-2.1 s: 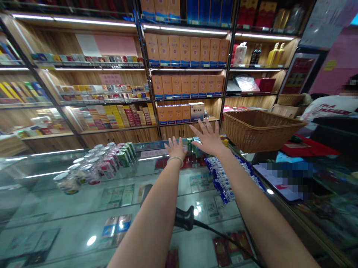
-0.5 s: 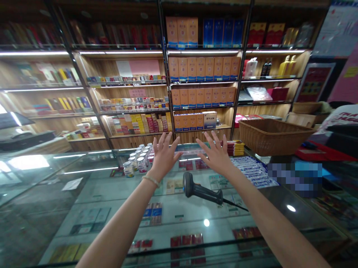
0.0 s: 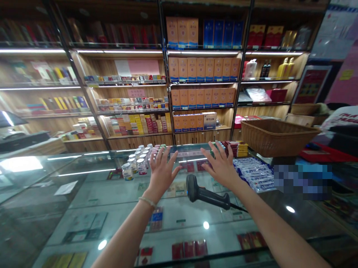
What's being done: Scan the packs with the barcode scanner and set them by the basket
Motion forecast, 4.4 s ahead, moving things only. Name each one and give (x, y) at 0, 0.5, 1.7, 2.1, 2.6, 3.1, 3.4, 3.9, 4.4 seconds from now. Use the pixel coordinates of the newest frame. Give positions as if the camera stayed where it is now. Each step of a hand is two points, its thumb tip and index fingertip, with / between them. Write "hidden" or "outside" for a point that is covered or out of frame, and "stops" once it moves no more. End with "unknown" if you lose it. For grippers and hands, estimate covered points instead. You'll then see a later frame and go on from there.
small green gum pack: hidden hidden hidden hidden hidden (163, 152) (163, 154) (165, 156) (179, 153)
left hand: (179, 166)/(177, 153) (174, 167)/(171, 155) (161, 168)/(157, 157) (161, 170)/(155, 157) unknown
right hand: (203, 164)/(202, 150) (203, 168)/(201, 155) (181, 160)/(179, 151) (168, 161)/(165, 152) (164, 161)/(161, 154) (160, 158)/(163, 156) (161, 158)/(165, 154) (163, 153)/(168, 150) (183, 146)/(185, 148)

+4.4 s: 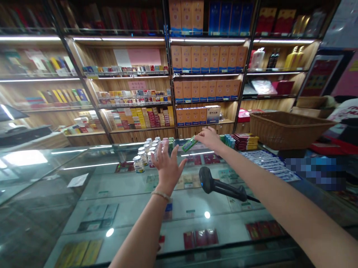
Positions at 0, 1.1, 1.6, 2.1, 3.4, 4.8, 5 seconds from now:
black barcode scanner: (220, 187) (220, 187) (220, 187) (220, 187) (217, 168) (213, 176) (212, 181)
small green gum pack: (189, 144) (201, 157) (202, 157) (197, 156) (192, 156) stops
left hand: (184, 159)/(177, 147) (195, 162)/(193, 156) (194, 162)/(194, 158) (190, 161)/(189, 158) (185, 160)/(184, 157) stops
right hand: (194, 137)/(195, 140) (213, 155)/(210, 153) (211, 157)/(210, 154) (208, 176)/(210, 152) (216, 180)/(212, 171) (218, 183)/(213, 172) (213, 187)/(212, 177)

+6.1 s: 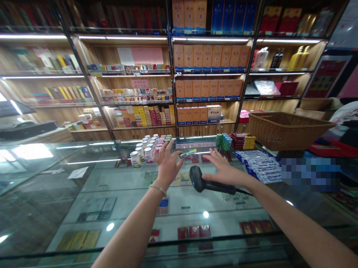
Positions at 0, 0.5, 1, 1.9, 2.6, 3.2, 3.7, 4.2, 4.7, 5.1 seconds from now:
small green gum pack: (188, 153) (190, 155) (193, 154) (193, 154) (201, 146) (220, 139) (220, 144) (222, 145) (223, 142) (222, 141)
left hand: (182, 157)/(181, 154) (184, 158)/(183, 155) (187, 160)/(186, 154) (191, 160)/(189, 157) (200, 153)/(197, 154) (222, 146)/(218, 146) (220, 151)/(218, 152) (219, 149)/(215, 142) (218, 146)/(220, 141) (220, 143)/(221, 138)
right hand: (199, 176)/(201, 158) (197, 153)/(200, 152) (199, 154)/(200, 150) (202, 153)/(197, 148) (207, 143)/(204, 142) (225, 137)/(223, 136) (225, 143)/(222, 142) (226, 143)/(221, 140) (228, 142)/(225, 136) (227, 140)/(226, 134)

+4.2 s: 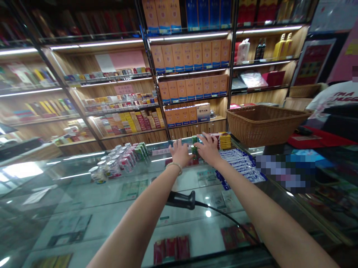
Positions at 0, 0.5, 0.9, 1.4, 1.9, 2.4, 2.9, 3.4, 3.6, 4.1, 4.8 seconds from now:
left hand: (193, 155)/(189, 148) (191, 152)/(193, 147) (194, 148)/(196, 143) (193, 144)/(195, 140) (193, 144)/(195, 139) (193, 145)/(195, 135) (190, 144)/(186, 130) (177, 141)/(173, 128) (167, 148)/(163, 135) (148, 165)/(148, 154) (136, 167)/(137, 158)
right hand: (199, 149)/(194, 145) (200, 147)/(197, 140) (199, 145)/(198, 139) (200, 144)/(200, 136) (200, 144)/(200, 136) (199, 145)/(200, 136) (198, 147)/(198, 133) (197, 140)/(198, 127) (194, 144)/(195, 131) (187, 152)/(186, 142) (178, 152)/(177, 143)

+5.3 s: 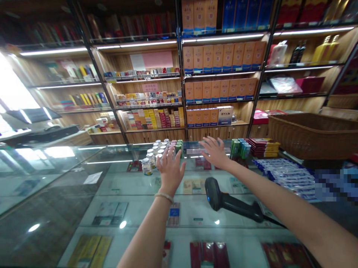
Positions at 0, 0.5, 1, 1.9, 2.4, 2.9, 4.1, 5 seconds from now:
small green gum pack: hidden hidden (180, 148) (181, 148) (199, 148) (215, 150) (220, 159) (218, 158)
left hand: (184, 162)/(181, 152) (182, 163)/(177, 151) (184, 164)/(178, 151) (183, 163)/(176, 150) (187, 162)/(182, 150) (203, 163)/(197, 151) (213, 168)/(209, 161) (207, 165)/(206, 159)
right hand: (202, 151)/(200, 143) (189, 153)/(185, 145) (184, 153)/(178, 146) (182, 151)/(183, 148) (202, 146)/(202, 144) (222, 147)/(224, 147) (229, 154)/(228, 156) (225, 163)/(224, 152)

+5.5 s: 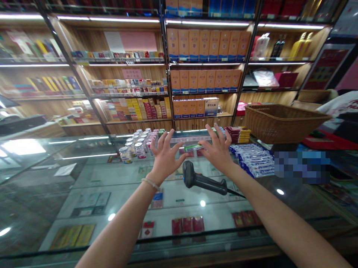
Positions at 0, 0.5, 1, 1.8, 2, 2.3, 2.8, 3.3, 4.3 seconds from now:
black barcode scanner: (201, 180) (201, 180) (201, 180) (197, 176) (200, 166) (209, 144) (201, 164) stops
small green gum pack: (192, 147) (191, 150) (187, 148) (185, 147) stops
left hand: (186, 154)/(183, 145) (184, 154)/(182, 150) (180, 152)/(179, 148) (177, 152)/(176, 148) stops
right hand: (201, 147)/(200, 145) (198, 151)/(197, 146) (196, 159)/(196, 144) (198, 186)/(199, 176) (202, 176)/(200, 168) (205, 154)/(204, 148) (197, 175)/(196, 164) (200, 177)/(197, 165) (204, 173)/(201, 161)

